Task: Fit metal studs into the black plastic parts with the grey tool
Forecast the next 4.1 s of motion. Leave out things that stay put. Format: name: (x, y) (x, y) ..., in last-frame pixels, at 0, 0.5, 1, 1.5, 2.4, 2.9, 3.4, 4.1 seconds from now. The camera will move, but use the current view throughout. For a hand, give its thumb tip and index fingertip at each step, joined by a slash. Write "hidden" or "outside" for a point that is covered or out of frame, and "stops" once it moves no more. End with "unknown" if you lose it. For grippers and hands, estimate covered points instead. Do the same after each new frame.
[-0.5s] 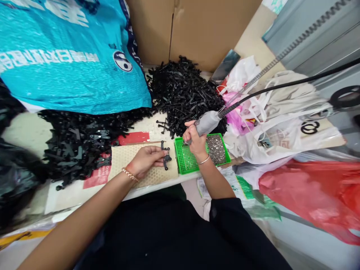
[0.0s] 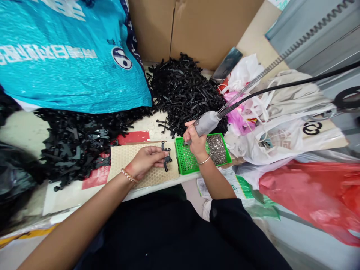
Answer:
grey electric screwdriver: (204, 125) (206, 126) (204, 128) (202, 130) (190, 124) (208, 127) (205, 128) (202, 128)
right hand: (190, 126)/(186, 126) (193, 125)/(191, 125) (191, 123)/(184, 124) (191, 124)/(183, 126) (170, 131)/(169, 132) (195, 125)/(192, 124) (191, 128)/(190, 126) (186, 129)/(186, 128)

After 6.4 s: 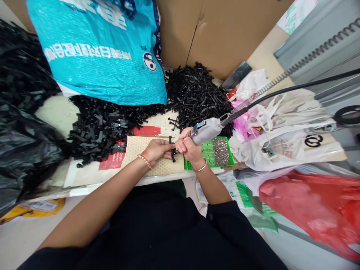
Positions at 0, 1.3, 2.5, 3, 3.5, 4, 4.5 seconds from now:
grey electric screwdriver: (204, 132) (214, 127) (215, 128) (209, 126) stops
right hand: (184, 138)/(183, 137) (202, 126)/(199, 127) (204, 126)/(201, 124) (197, 122)/(191, 122) stops

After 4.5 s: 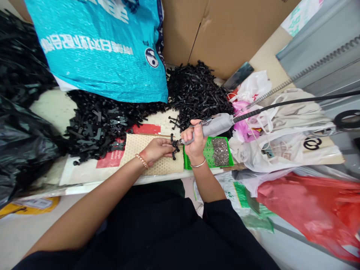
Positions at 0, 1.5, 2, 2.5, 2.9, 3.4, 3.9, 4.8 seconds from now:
grey electric screwdriver: (211, 127) (207, 149) (206, 136) (200, 138) (196, 139) (197, 139) (192, 136) (198, 136)
black plastic part assembly: (174, 147) (166, 146) hidden hidden hidden hidden hidden hidden
right hand: (198, 123)/(191, 124) (203, 143)/(204, 139) (191, 139)/(191, 135) unknown

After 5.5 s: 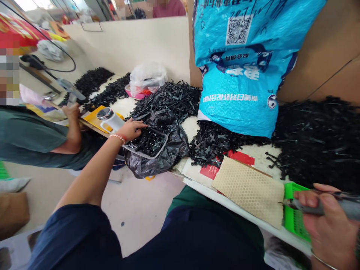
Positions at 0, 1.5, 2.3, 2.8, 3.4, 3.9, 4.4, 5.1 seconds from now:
grey electric screwdriver: (335, 205) outside stops
curved black plastic strip: hidden hidden hidden hidden (195, 132) (232, 178) (239, 187) (243, 195)
black plastic strip with round ends: hidden hidden hidden hidden (269, 167) (256, 187) (271, 187) (251, 195)
left hand: (140, 132)/(149, 127) (164, 113)/(165, 111) (175, 106)/(172, 107) (174, 104)/(174, 102) (198, 125)/(197, 123) (231, 176)/(226, 171) (241, 193)/(238, 189) (250, 201)/(247, 210)

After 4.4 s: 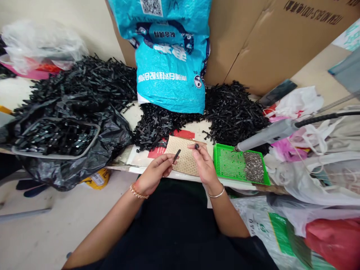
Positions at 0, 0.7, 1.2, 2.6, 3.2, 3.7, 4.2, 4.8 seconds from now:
curved black plastic strip: (177, 156) (177, 160) (179, 160) (175, 150) (183, 159) (182, 169) (186, 173) (187, 175)
black plastic strip with round ends: (197, 148) (183, 158) (182, 159) (171, 146) (178, 151) (179, 161) (187, 167) (187, 166)
small black plastic connector: hidden hidden hidden (183, 128) (180, 146) (192, 149) (183, 153) (184, 151)
left hand: (177, 159)/(178, 158) (181, 162)/(180, 171) (181, 163)/(181, 168) (170, 146)/(172, 153) (179, 154)/(180, 156) (180, 164)/(181, 165) (188, 168)/(187, 173) (188, 165)/(186, 169)
right hand: (195, 151)/(188, 148) (186, 169)/(181, 166) (188, 169)/(181, 165) (188, 127)/(190, 124) (188, 148)/(183, 142) (191, 151)/(191, 144) (183, 156)/(184, 146) (185, 154)/(185, 146)

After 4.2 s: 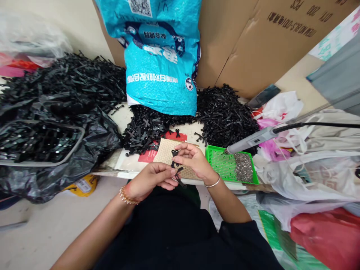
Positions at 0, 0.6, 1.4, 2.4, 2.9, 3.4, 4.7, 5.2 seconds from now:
curved black plastic strip: (177, 177) (178, 179) (175, 172) (167, 157) (171, 161) (172, 161) (171, 158) (170, 156)
black plastic strip with round ends: (178, 171) (178, 170) (175, 164) (171, 158) (173, 162) (174, 160) (173, 156) (173, 153)
small black plastic connector: (174, 156) (175, 155) (173, 154) (169, 153) (172, 156) (175, 153) (175, 148) (175, 148)
left hand: (179, 172)/(178, 177) (178, 169)/(177, 173) (176, 164)/(173, 168) (171, 158)/(168, 160) (176, 160)/(171, 161) (177, 158)/(173, 159) (176, 154)/(171, 158) (175, 153)/(172, 153)
right hand: (174, 160)/(176, 150) (176, 157)/(177, 149) (175, 158)/(178, 152) (173, 163)/(174, 157) (177, 163)/(177, 158) (178, 162)/(182, 154) (177, 154)/(181, 150) (176, 153)/(180, 150)

